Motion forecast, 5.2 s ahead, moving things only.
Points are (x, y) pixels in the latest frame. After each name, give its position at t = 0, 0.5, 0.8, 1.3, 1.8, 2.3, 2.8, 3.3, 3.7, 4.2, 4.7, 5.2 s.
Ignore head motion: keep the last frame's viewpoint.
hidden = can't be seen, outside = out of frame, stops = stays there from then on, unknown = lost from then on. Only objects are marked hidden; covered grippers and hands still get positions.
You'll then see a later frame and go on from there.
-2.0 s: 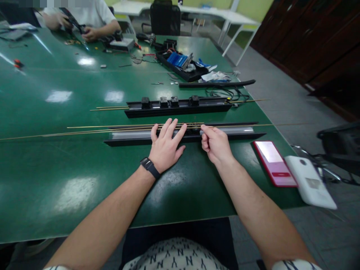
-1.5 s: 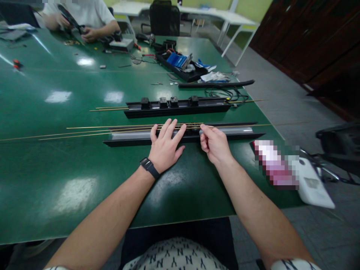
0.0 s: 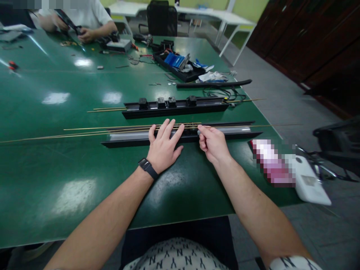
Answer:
long thin brass rod: (168, 129) (168, 128) (169, 128) (174, 127) (175, 128) (176, 129) (173, 128) stops

